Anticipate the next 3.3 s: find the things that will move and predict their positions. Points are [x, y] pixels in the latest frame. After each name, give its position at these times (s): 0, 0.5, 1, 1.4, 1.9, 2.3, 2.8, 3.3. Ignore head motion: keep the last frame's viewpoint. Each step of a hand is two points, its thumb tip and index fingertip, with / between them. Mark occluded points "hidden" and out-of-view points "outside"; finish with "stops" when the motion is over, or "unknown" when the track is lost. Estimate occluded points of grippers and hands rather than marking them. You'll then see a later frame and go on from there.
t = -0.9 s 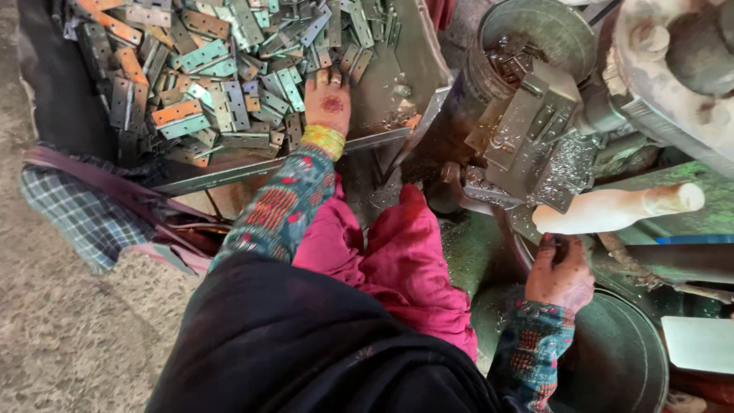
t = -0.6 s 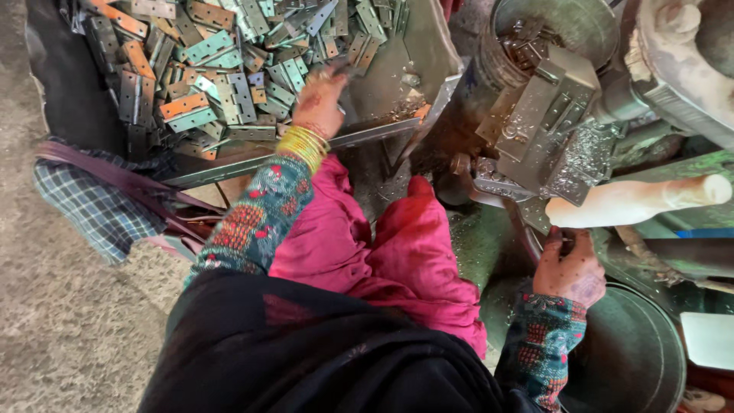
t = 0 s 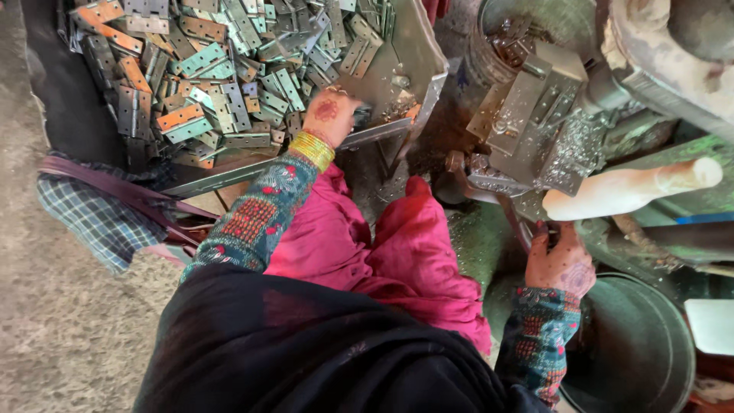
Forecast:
metal hinge: [359, 112] [359, 96] [534, 149] [520, 141] [524, 134] [530, 128] [533, 117] [533, 117]
bent metal machine lever: [520, 232] [515, 236] [520, 234] [516, 230] [501, 235] [499, 238] [492, 233] [479, 242]
left hand: [347, 112]/[353, 103] [355, 95]/[353, 85] [517, 166]/[528, 143] [516, 163]/[511, 164] [517, 155]/[519, 145] [520, 153]/[523, 129] [516, 141]/[518, 120] [522, 144]/[523, 128]
right hand: [540, 226]/[551, 222] [536, 229]/[544, 227] [540, 233]/[547, 232] [522, 238]/[533, 229] [495, 250]/[509, 247] [492, 256]/[505, 254] [485, 257]/[497, 255] [477, 254]/[483, 260]

